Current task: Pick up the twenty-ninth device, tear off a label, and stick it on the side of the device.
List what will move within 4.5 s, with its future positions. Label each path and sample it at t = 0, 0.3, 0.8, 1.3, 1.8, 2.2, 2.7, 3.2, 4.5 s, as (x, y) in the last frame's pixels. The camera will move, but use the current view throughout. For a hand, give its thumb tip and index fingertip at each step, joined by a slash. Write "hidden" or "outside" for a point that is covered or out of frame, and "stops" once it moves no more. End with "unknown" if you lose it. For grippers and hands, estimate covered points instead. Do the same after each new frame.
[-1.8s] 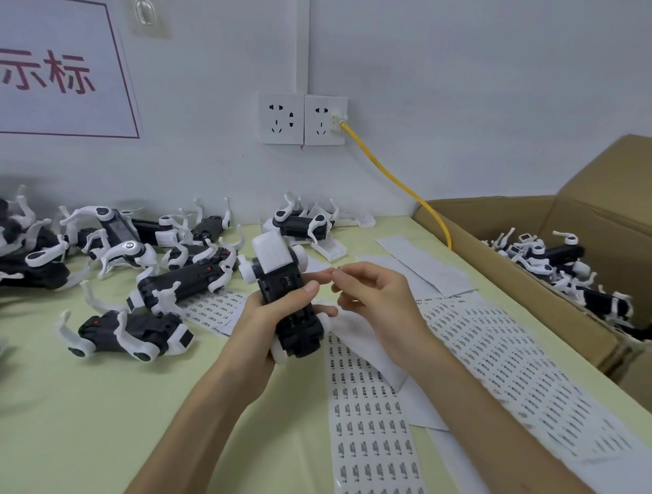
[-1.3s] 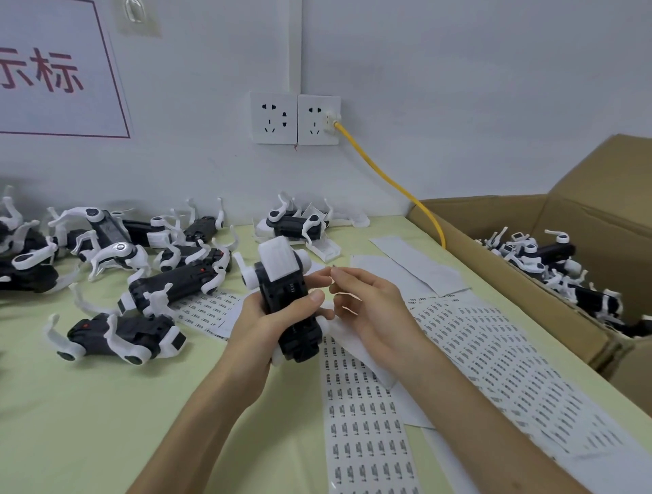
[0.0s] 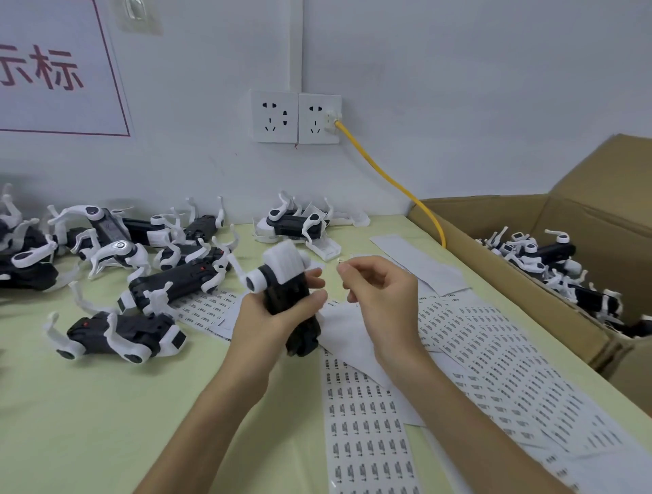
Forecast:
black and white robot dog toy: (288, 300) (246, 284) (252, 274) (246, 270) (259, 265) (257, 266) (253, 268) stops
small white label: (339, 260) (341, 253) (325, 248) (274, 277) (282, 268) stops
left hand: (323, 293)/(321, 279) (253, 258)/(260, 270) (256, 265)/(265, 265) (239, 262)/(264, 263) (277, 265)/(306, 274) (281, 273)/(304, 281) (279, 271)/(281, 290) (277, 272)/(269, 280) (267, 267)/(272, 273)
right hand: (340, 266)/(341, 267) (349, 262)/(340, 257) (338, 270)/(317, 255) (297, 315)/(265, 285) (298, 309)/(273, 276) (297, 310)/(271, 276) (295, 314)/(269, 280) (296, 314)/(267, 279) (299, 304)/(269, 278)

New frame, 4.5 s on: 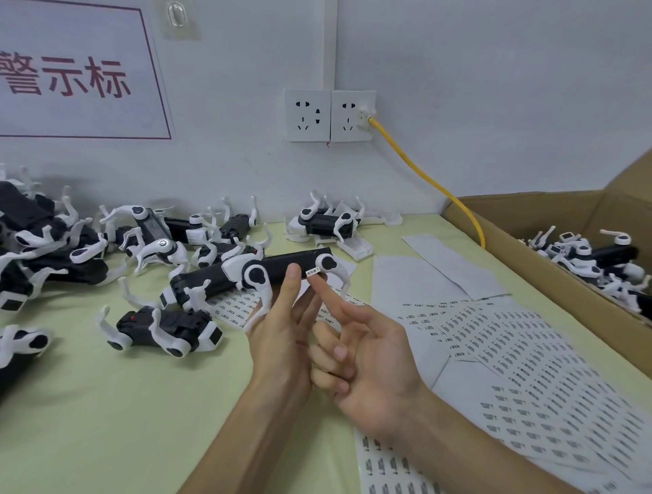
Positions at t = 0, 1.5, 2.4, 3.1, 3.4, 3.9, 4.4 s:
black and white robot dog toy: (284, 267) (283, 270) (298, 270) (294, 272) (293, 274) (316, 266) (348, 294)
left hand: (303, 267)/(306, 273) (307, 274)/(300, 284) (314, 277)/(319, 271) (312, 277)/(321, 277) (312, 277)/(320, 273) (326, 274)/(335, 292) (332, 289)/(355, 294)
right hand: (334, 306)/(303, 278) (332, 306)/(301, 280) (343, 281)/(343, 251) (338, 283)/(337, 261) (333, 292)/(338, 264) (331, 291)/(347, 274) (339, 319)/(342, 275)

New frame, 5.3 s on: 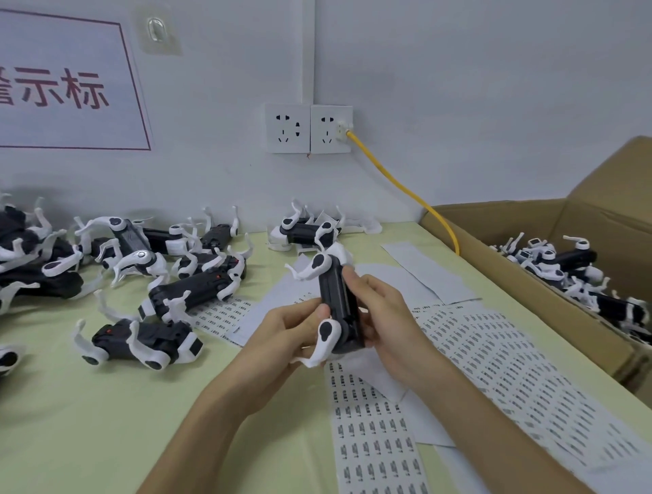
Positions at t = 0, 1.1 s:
black and white robot dog toy: (337, 303) (423, 248)
left hand: (333, 307)/(337, 335) (361, 351)/(364, 335)
right hand: (338, 271)/(350, 301) (424, 231)/(411, 238)

